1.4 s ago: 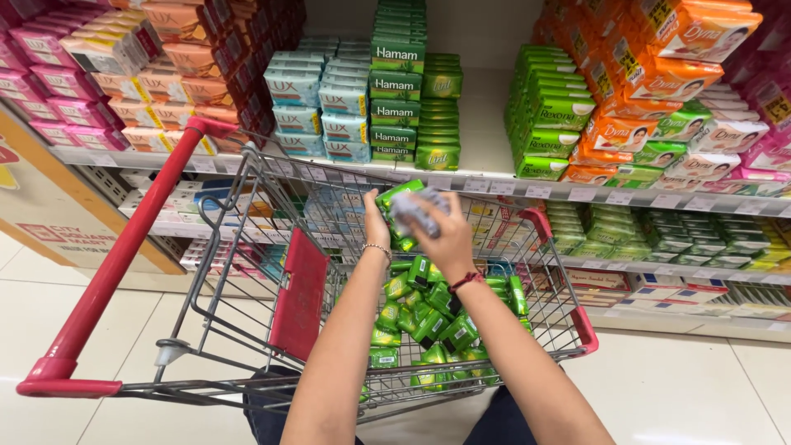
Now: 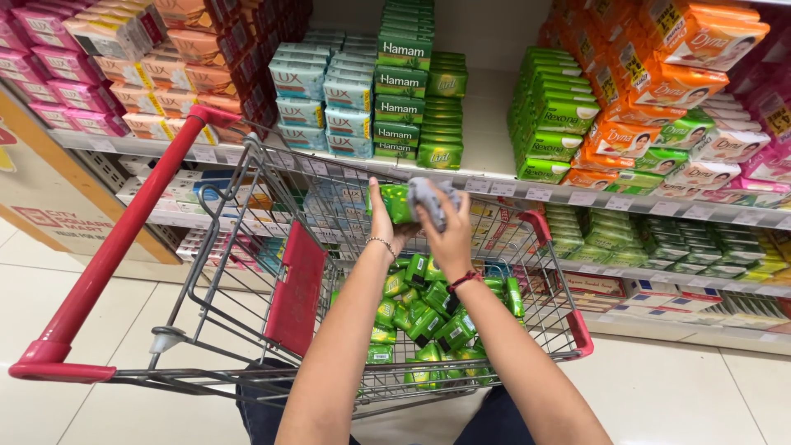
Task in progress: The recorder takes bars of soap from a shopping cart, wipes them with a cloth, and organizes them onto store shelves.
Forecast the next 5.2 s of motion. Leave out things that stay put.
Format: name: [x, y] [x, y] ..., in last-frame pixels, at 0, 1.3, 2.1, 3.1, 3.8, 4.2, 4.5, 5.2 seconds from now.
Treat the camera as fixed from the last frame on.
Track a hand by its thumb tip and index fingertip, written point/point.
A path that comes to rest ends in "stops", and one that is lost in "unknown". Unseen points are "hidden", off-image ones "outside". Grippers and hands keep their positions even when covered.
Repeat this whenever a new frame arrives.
gray cloth: [431, 200] [425, 291] stops
green Liril soap multipack: [394, 204] [407, 196] [419, 183] [465, 105] [445, 103] stops
left hand: [369, 181]/[413, 193] [367, 176]/[410, 184] [404, 172]/[423, 182] [425, 212]/[396, 164] [419, 225]/[396, 165] [412, 225]/[396, 164] [409, 222]/[397, 164] [399, 217]/[397, 164]
right hand: [419, 208]/[430, 184] [412, 231]/[434, 187] [433, 207]/[459, 172] [470, 134]/[477, 100] [449, 117]/[478, 93] [450, 122]/[464, 107] stops

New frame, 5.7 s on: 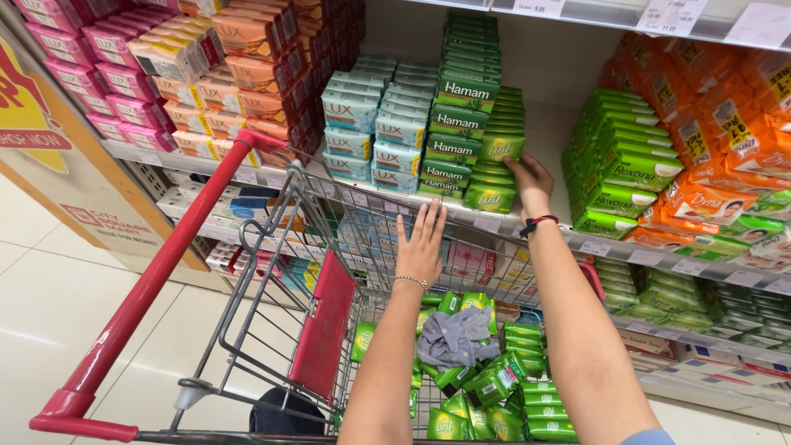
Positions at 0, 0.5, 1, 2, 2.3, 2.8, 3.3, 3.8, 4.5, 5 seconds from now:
gray cloth: [456, 339] [456, 339] [456, 339] [536, 343] [555, 356] [522, 398] [524, 368] [506, 285] [461, 229] [469, 241]
green Liril soap multipack: [497, 381] [497, 381] [497, 381] [497, 381] [497, 381] [488, 385] [476, 360] [457, 267] [445, 244] [451, 249]
left hand: [437, 257]/[442, 206] [438, 259]/[442, 206] [430, 261]/[442, 219] [425, 288]/[432, 286] [423, 290]/[429, 289] [422, 291]/[427, 291] [442, 300]/[434, 291] [470, 259]/[461, 253] [455, 248]/[447, 203] [457, 255]/[433, 190]
right hand: [508, 160]/[516, 151] [519, 163]/[523, 153] [492, 249]/[492, 248] [506, 333]/[526, 330] [526, 367]/[537, 367] [501, 411]/[519, 384] [488, 377]/[506, 350] [490, 293]/[480, 219] [453, 251]/[460, 222] [463, 242]/[467, 218]

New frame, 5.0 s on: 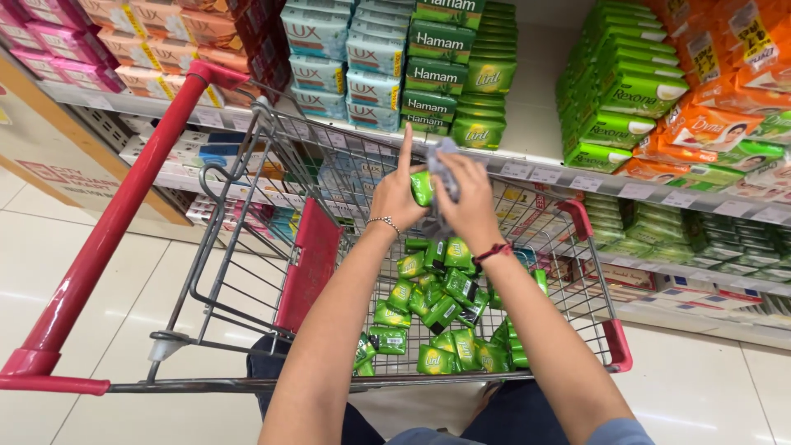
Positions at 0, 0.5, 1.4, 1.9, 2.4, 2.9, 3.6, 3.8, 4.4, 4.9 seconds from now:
gray cloth: [442, 179] [461, 171] [438, 173] [458, 225] [487, 194] [466, 194] [458, 181] [477, 179] [466, 195] [458, 193]
green Liril soap multipack: [423, 188] [431, 176] [408, 172] [430, 185] [466, 157] [445, 160] [438, 181] [441, 182] [433, 151] [431, 150]
left hand: [431, 194]/[403, 123] [444, 187]/[429, 130] [419, 150]/[409, 149] [406, 145]/[409, 143] [453, 153]/[422, 147] [439, 142]/[461, 155] [442, 145]/[456, 153] [436, 140]/[440, 152] [411, 139]/[448, 141] [412, 143]/[445, 143]
right hand: [435, 180]/[440, 153] [459, 167]/[459, 144] [425, 195]/[440, 153] [452, 173]/[444, 172] [481, 160]/[490, 154] [465, 180]/[478, 156] [452, 190]/[460, 156] [483, 180]/[490, 153] [465, 188]/[482, 155] [458, 191]/[477, 158]

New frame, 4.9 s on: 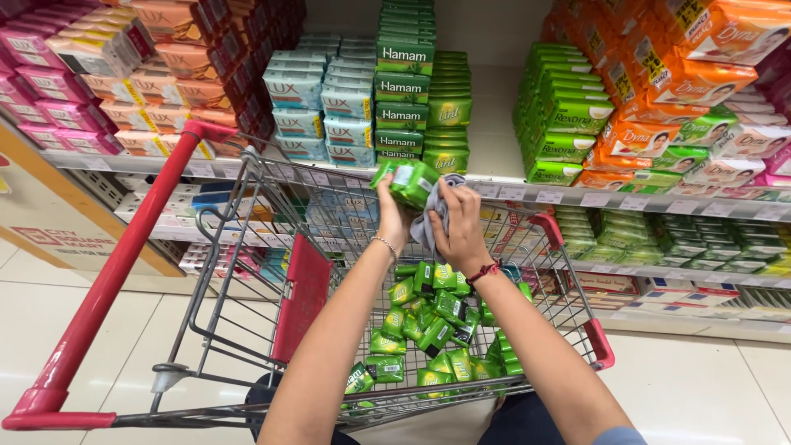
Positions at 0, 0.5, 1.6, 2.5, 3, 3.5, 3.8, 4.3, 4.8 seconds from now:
gray cloth: [434, 215] [435, 221] [428, 306] [428, 306] [428, 306] [428, 306] [428, 306] [428, 306] [422, 312]
green Liril soap multipack: [407, 180] [407, 180] [447, 163] [452, 135] [447, 130] stops
left hand: [388, 175]/[418, 173] [396, 173]/[422, 172] [440, 197]/[414, 143] [435, 158]/[420, 166] [429, 161]/[418, 167] [426, 165]/[417, 169] [417, 188]/[425, 169] [371, 284]/[369, 263] [407, 323]/[409, 269]
right hand: [432, 212]/[443, 181] [435, 208]/[455, 171] [465, 182]/[481, 151] [460, 152]/[475, 125] [457, 144]/[467, 133] [454, 150]/[466, 136] [471, 160]/[497, 134] [427, 268]/[418, 241] [422, 291]/[413, 283]

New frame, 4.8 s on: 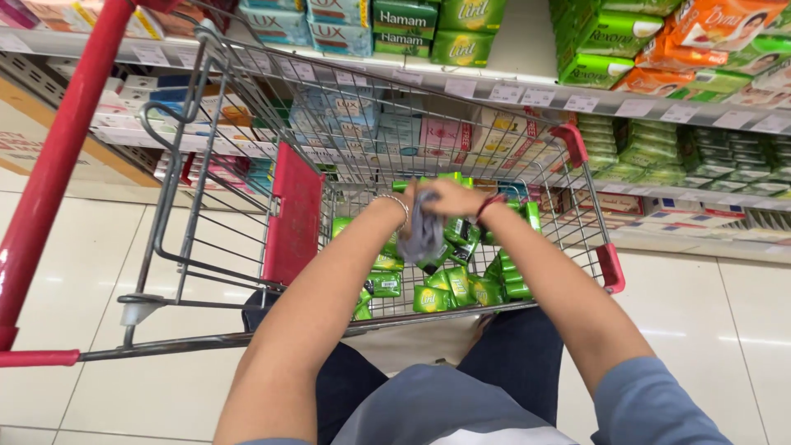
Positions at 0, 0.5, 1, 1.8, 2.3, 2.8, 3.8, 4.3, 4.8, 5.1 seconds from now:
gray cloth: [423, 230] [513, 165] [513, 191] [506, 157] [447, 73] [449, 95] [447, 108] [448, 108] [477, 97] [506, 98]
green Liril soap multipack: [506, 217] [506, 217] [504, 216] [486, 126] [411, 72] [408, 101] [422, 92] [429, 106] [435, 106] [460, 96]
left hand: [405, 240]/[410, 182] [490, 183]/[487, 179] [475, 236]/[488, 187] [477, 162]/[455, 105] [395, 60]/[423, 60] [411, 88]/[395, 90] [420, 79]/[422, 72] [421, 80]/[423, 64] [397, 72]/[421, 87] [489, 116]/[412, 60]
right hand: [423, 207]/[414, 199] [510, 167]/[503, 146] [519, 196]/[531, 190] [502, 152]/[511, 146] [416, 111]/[427, 73] [434, 116]/[436, 77] [443, 123]/[445, 89] [446, 116]/[450, 85] [484, 107]/[488, 79] [515, 105]/[511, 80]

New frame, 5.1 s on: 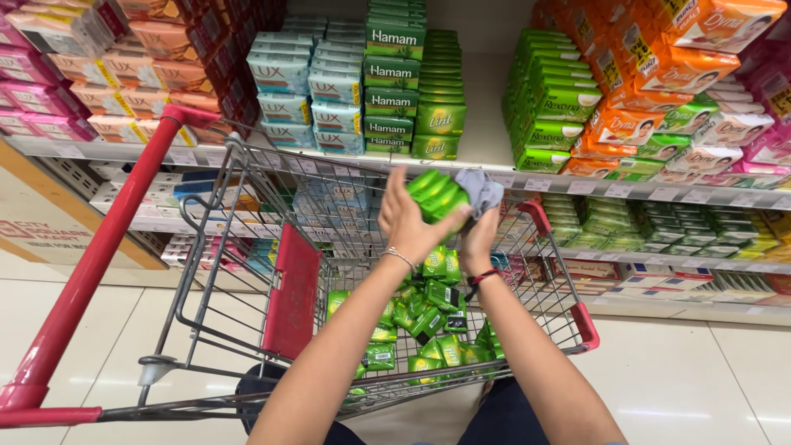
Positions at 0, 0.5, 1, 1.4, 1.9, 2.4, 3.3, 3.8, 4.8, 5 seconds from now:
gray cloth: [478, 193] [437, 205] [429, 213] [455, 198] [446, 198] [457, 219] [422, 283] stops
green Liril soap multipack: [438, 198] [425, 206] [427, 179] [429, 198] [423, 205] [428, 208] [447, 213] [450, 198] [469, 15] [448, 27]
left hand: [465, 210]/[398, 167] [414, 187]/[445, 198] [405, 183]/[440, 186] [410, 189]/[444, 202] [412, 190]/[437, 210] [422, 202]/[413, 195] [451, 219]/[423, 183] [450, 205]/[424, 164] [433, 191]/[408, 156] [431, 200]/[406, 165]
right hand: [488, 198]/[482, 178] [450, 218]/[451, 192] [441, 224]/[435, 201] [458, 213]/[458, 182] [451, 214]/[450, 187] [461, 219]/[461, 203] [447, 239]/[449, 199] [452, 223]/[465, 170] [461, 44]/outside [444, 50]/outside

